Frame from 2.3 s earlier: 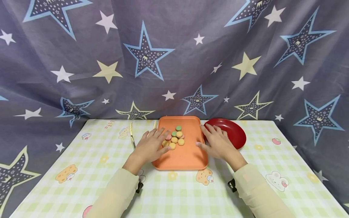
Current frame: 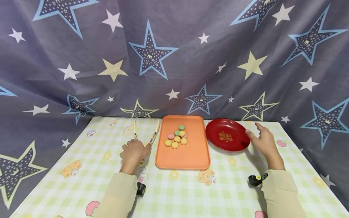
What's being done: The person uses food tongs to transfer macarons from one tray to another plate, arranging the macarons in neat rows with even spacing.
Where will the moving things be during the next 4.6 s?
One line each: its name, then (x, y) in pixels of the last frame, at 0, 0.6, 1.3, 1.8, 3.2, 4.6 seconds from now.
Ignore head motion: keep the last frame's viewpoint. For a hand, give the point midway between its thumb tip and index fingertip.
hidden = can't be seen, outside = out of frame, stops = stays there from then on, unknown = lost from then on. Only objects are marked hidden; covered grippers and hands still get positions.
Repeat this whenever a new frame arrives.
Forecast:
yellow-tipped metal food tongs: (145, 140) (145, 140) (145, 139) (145, 138) (150, 134) (149, 145)
left hand: (137, 143) (139, 141) (139, 136) (137, 136) (144, 135) (144, 145)
right hand: (246, 126) (248, 130) (247, 131) (247, 131) (245, 137) (244, 138)

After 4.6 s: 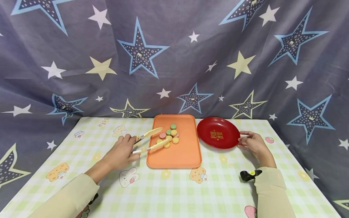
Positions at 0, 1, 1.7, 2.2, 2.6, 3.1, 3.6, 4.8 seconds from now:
yellow-tipped metal food tongs: (140, 145) (137, 147) (138, 147) (140, 145) (151, 140) (165, 134) (180, 130) (197, 127)
yellow macaron: (160, 142) (160, 142) (161, 141) (163, 139) (172, 134) (187, 129) (202, 126) (212, 126)
left hand: (135, 145) (128, 148) (130, 148) (132, 145) (141, 141) (157, 136) (172, 134) (189, 130)

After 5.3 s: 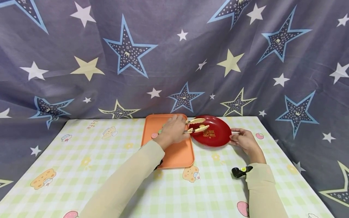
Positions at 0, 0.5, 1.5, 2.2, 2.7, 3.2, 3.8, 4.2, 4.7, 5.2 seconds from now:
yellow-tipped metal food tongs: (189, 127) (178, 126) (154, 137) (144, 145) (139, 149) (139, 150) (140, 150) (136, 150) (136, 150) (132, 150)
left hand: (181, 130) (169, 130) (146, 141) (135, 148) (130, 152) (131, 152) (131, 153) (129, 153) (127, 153) (123, 153)

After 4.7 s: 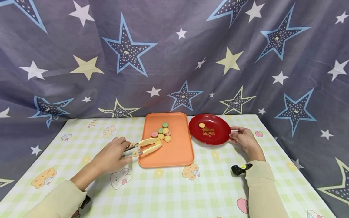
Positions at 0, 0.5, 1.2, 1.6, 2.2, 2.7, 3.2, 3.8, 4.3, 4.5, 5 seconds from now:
yellow-tipped metal food tongs: (136, 149) (132, 149) (135, 147) (144, 140) (163, 134) (175, 130) (186, 128) (192, 127) stops
yellow macaron: (158, 143) (157, 142) (159, 140) (167, 133) (185, 128) (196, 125) (206, 124) stops
left hand: (127, 151) (123, 152) (125, 149) (134, 144) (153, 139) (166, 135) (177, 132) (182, 132) stops

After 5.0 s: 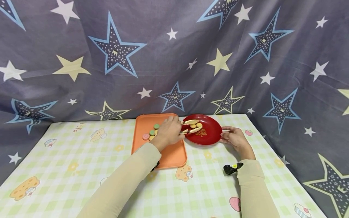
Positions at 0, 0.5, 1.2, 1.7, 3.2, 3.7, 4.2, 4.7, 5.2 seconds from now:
yellow-tipped metal food tongs: (184, 128) (180, 126) (158, 133) (144, 138) (135, 139) (139, 134) (152, 128) (171, 125) (184, 129)
yellow macaron: (157, 133) (157, 133) (157, 133) (157, 133) (158, 132) (161, 126) (174, 121) (192, 120) (204, 124)
left hand: (176, 132) (171, 129) (150, 137) (135, 141) (127, 143) (130, 138) (145, 133) (163, 130) (175, 133)

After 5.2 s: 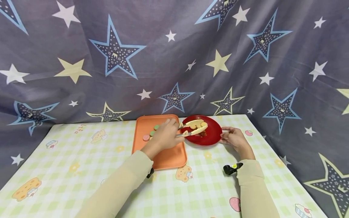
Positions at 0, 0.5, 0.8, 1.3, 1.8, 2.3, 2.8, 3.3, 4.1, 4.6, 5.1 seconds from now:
yellow-tipped metal food tongs: (184, 130) (191, 130) (193, 129) (192, 129) (192, 129) (190, 127) (179, 128) (157, 134) (127, 144) (124, 145) (125, 146)
left hand: (175, 133) (183, 134) (185, 134) (185, 133) (185, 134) (182, 134) (169, 133) (148, 139) (119, 148) stops

